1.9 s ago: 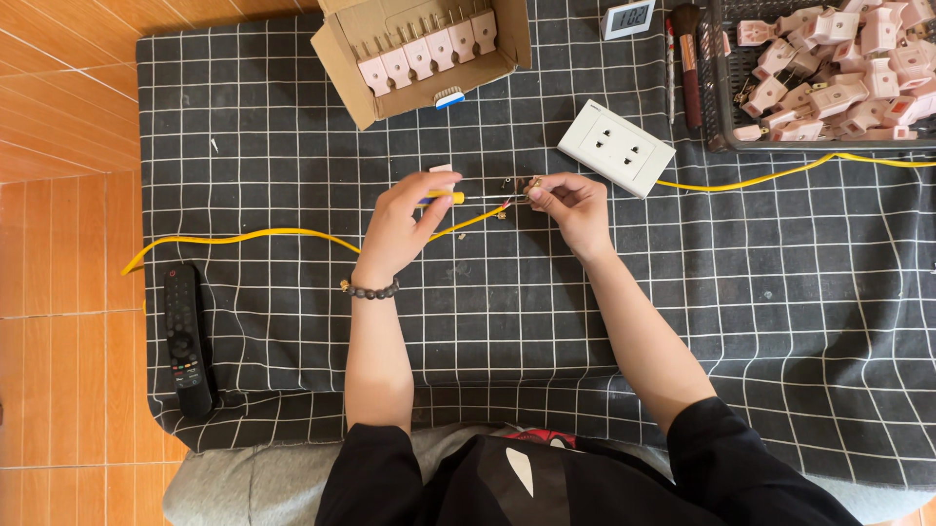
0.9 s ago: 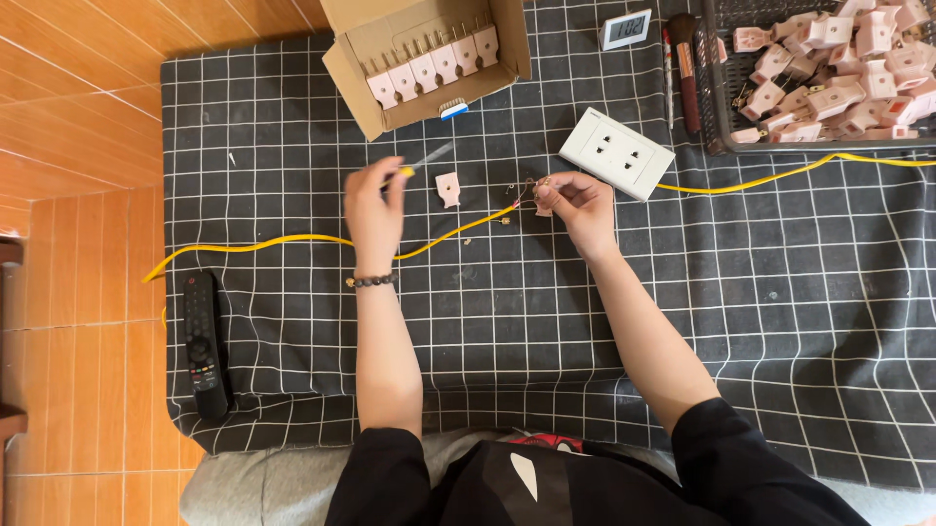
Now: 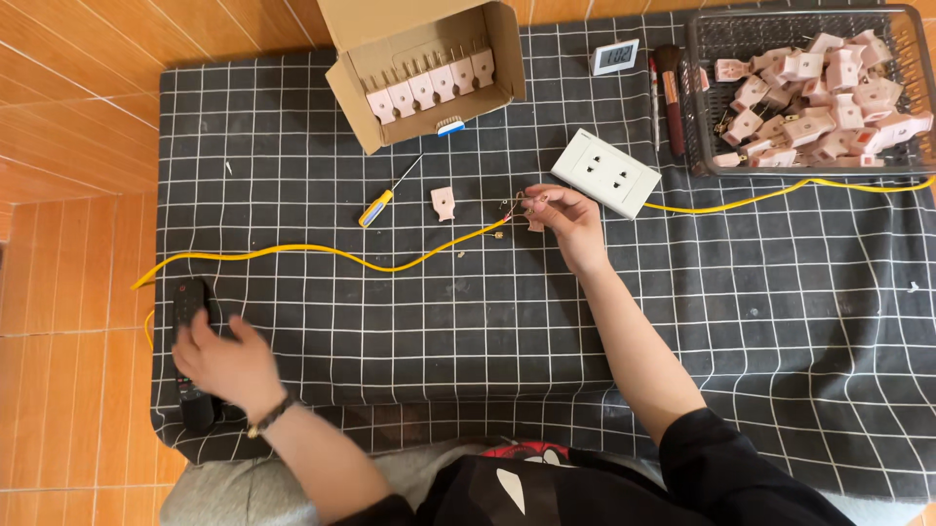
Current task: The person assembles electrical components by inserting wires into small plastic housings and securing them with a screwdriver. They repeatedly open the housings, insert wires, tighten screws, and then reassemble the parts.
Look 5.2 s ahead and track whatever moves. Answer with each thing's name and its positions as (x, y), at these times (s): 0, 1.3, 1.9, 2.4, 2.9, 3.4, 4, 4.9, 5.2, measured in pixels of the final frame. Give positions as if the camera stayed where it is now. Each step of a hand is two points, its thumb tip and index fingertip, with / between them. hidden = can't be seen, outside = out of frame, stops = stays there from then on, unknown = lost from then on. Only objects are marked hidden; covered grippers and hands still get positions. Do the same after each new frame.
brass plug prong: (535, 202) (534, 209) (532, 214) (498, 184) (524, 216) (533, 223) (540, 222) (523, 244) (526, 245)
brass plug prong: (499, 234) (499, 234) hidden hidden (516, 208) (512, 218) (553, 187) (520, 218) (516, 219)
left hand: (236, 317)/(208, 308) (239, 315)/(200, 307) (496, 231)/(493, 224) (469, 218)/(471, 214) (501, 235)/(495, 232) (503, 238)/(503, 232) (505, 237)/(507, 235) (496, 235)/(504, 222) (499, 238)/(509, 226)
right hand: (535, 201)/(535, 202) (537, 206)/(535, 206) (538, 207)/(532, 207) (490, 241)/(488, 230) (521, 210)/(521, 193) (509, 221)/(504, 209) (556, 193)/(547, 189) (524, 211)/(520, 205) (522, 213)/(518, 207)

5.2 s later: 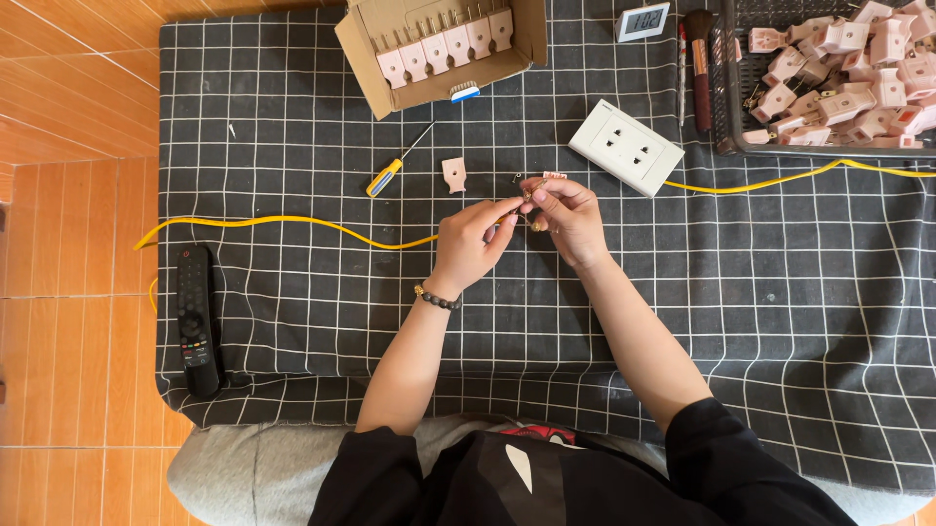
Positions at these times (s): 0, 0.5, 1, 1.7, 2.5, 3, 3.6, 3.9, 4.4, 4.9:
yellow-handled screwdriver: (396, 165) (396, 165) (396, 165) (396, 165) (396, 165) (396, 165) (396, 165) (396, 165) (405, 162) (460, 199)
left hand: (511, 216)/(522, 203) (511, 216)/(520, 202) (511, 215)/(521, 202) (509, 211)/(517, 200) (509, 214)/(518, 201) (510, 218)/(522, 208) (508, 218)/(526, 212) (497, 213)/(512, 208) (389, 189)/(388, 167) (441, 188)/(438, 191)

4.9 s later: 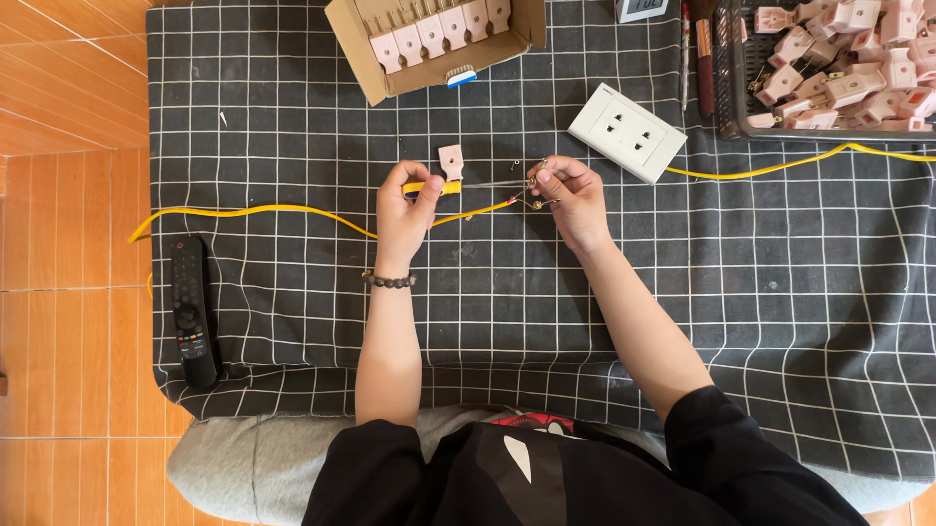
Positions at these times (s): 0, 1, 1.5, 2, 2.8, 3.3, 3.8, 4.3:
yellow-handled screwdriver: (456, 187) (457, 194) (461, 196) (463, 194) (466, 192) (465, 194) (428, 169) (391, 177)
brass plug prong: (534, 180) (533, 178) (534, 176) (537, 173) (536, 176) (537, 177) (538, 172) (546, 164)
left hand: (437, 177)/(434, 180) (444, 185)/(439, 189) (455, 195)/(447, 191) (447, 189)/(452, 186) (453, 192)/(457, 162) (454, 193)/(455, 157) (416, 174)/(416, 154) (483, 205)/(486, 190)

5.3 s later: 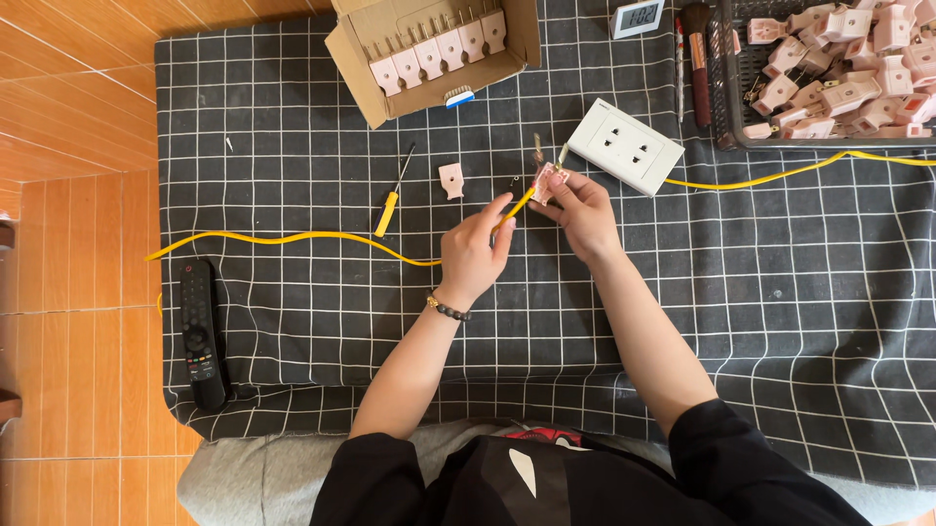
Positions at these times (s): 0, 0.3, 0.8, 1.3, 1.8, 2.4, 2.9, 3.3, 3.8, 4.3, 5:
loose yellow cable: (348, 237) (349, 236) (351, 239) (346, 260) (347, 266) (345, 267) (346, 249) (355, 229) (361, 233) (358, 249) (353, 261)
pink ribbed plug housing half: (548, 183) (554, 173) (544, 175) (520, 199) (509, 211) (511, 210) (531, 191) (554, 180) (556, 180) (528, 196) (516, 219)
brass plug prong: (563, 156) (568, 159) (560, 158) (537, 179) (516, 199) (517, 203) (545, 180) (568, 160) (568, 161) (534, 176) (511, 200)
brass plug prong: (538, 149) (542, 149) (529, 148) (517, 171) (505, 195) (520, 177) (532, 163) (541, 153) (537, 162) (519, 176) (502, 206)
left hand: (510, 221)/(510, 194) (511, 223)/(515, 205) (513, 223)/(509, 213) (513, 182)/(531, 174) (505, 190)/(511, 187) (509, 196)/(514, 193) (517, 182)/(499, 147) (537, 208)/(530, 207) (545, 214)/(539, 221) (508, 188)/(516, 170) (499, 200)/(504, 206)
right hand: (552, 175)/(543, 169) (564, 170)/(543, 158) (545, 178)/(529, 163) (514, 197)/(499, 200) (507, 211)/(496, 192) (503, 216)/(500, 192) (532, 185)/(525, 177) (561, 168)/(547, 163) (563, 170)/(549, 163) (530, 186)/(516, 181) (511, 210)/(497, 208)

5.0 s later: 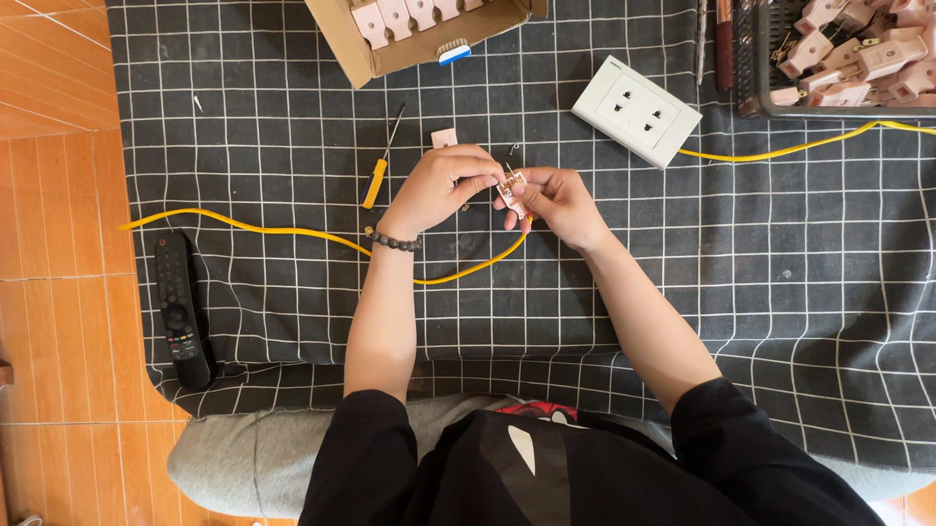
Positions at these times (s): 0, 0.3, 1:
pink ribbed plug housing half: (515, 193) (516, 192) (542, 161)
brass plug prong: (510, 171) (512, 171) (547, 137)
brass plug prong: (500, 178) (501, 177) (534, 139)
left hand: (497, 172)/(503, 179) (499, 173)/(507, 178) (474, 156)/(484, 142)
right hand: (510, 182)/(494, 180) (514, 185)/(497, 181) (544, 149)/(529, 146)

